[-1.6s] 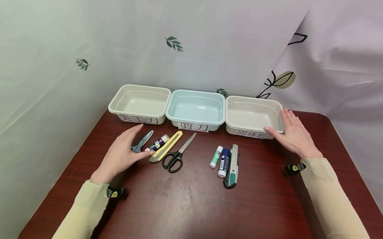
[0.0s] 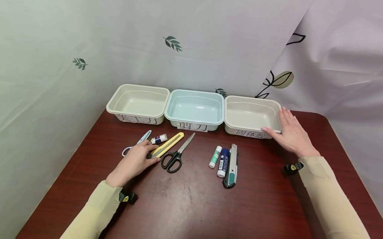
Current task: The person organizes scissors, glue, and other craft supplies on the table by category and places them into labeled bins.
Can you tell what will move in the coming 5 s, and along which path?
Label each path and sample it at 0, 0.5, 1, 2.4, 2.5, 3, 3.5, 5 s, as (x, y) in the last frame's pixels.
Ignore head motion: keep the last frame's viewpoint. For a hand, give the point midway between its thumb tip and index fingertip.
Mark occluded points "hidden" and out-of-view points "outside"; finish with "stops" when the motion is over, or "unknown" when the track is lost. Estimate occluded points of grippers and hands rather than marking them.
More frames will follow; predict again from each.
yellow utility knife: (166, 146) (165, 145) (157, 125) (143, 109) stops
left hand: (155, 155) (154, 153) (143, 133) (124, 97) (124, 97) (135, 97) (158, 108) (232, 184)

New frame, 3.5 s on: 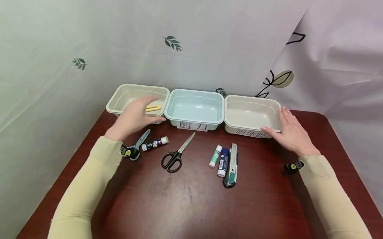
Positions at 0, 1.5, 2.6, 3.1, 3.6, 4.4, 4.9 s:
green and silver utility knife: (232, 166) (232, 166) (232, 166) (238, 162) (236, 163) (232, 164) (222, 153)
large blue glue stick: (223, 162) (223, 162) (220, 156) (219, 153) (217, 149) (209, 147) (213, 151)
small green glue stick: (215, 156) (215, 156) (209, 153) (204, 149) (203, 149) (194, 143) (203, 147)
left hand: (157, 108) (233, 184) (231, 186) (237, 173) (224, 168) (218, 170) (208, 157)

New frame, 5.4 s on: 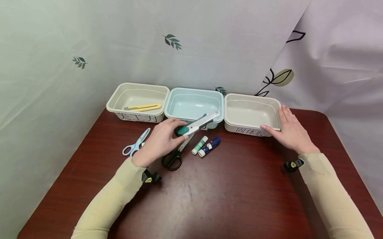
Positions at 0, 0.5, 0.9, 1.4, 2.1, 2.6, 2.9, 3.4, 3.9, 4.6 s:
green and silver utility knife: (198, 124) (165, 103) (145, 97) (137, 98) (143, 102) stops
large blue glue stick: (209, 147) (209, 147) (209, 147) (209, 147) (209, 147) (209, 147) (209, 147) (254, 194) (250, 181) (247, 177)
left hand: (185, 131) (152, 112) (131, 104) (126, 101) (139, 95) (173, 110) (212, 142) (257, 209) (245, 194) (244, 187)

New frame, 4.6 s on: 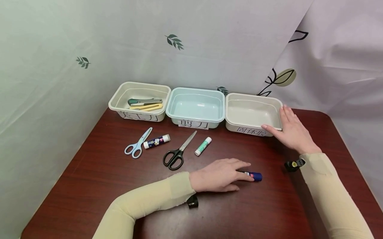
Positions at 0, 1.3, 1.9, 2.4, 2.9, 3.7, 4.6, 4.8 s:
black-handled scissors: (180, 151) (180, 151) (180, 151) (180, 150) (178, 143) (184, 103) (194, 111) (194, 111)
left hand: (245, 187) (178, 151) (175, 161) (173, 160) (171, 152) (174, 106) (176, 97) (170, 100)

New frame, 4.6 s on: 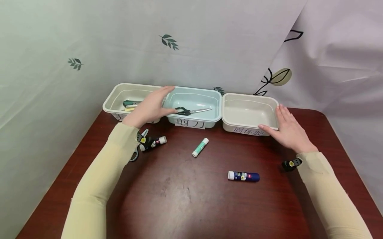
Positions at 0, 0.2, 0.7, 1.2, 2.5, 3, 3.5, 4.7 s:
light blue scissors: (136, 147) (136, 147) (136, 147) (136, 147) (136, 147) (134, 146) (133, 145) (155, 128)
left hand: (172, 98) (166, 101) (159, 109) (150, 118) (131, 150) (130, 153) (129, 152) (149, 136)

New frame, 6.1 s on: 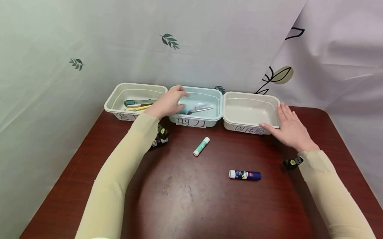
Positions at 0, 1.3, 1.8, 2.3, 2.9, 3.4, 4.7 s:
dark glue stick with white ends: (157, 142) (157, 142) (157, 142) (157, 142) (155, 142) (155, 142) (187, 137)
left hand: (185, 99) (183, 110) (170, 125) (154, 140) (150, 144) (150, 144) (184, 140)

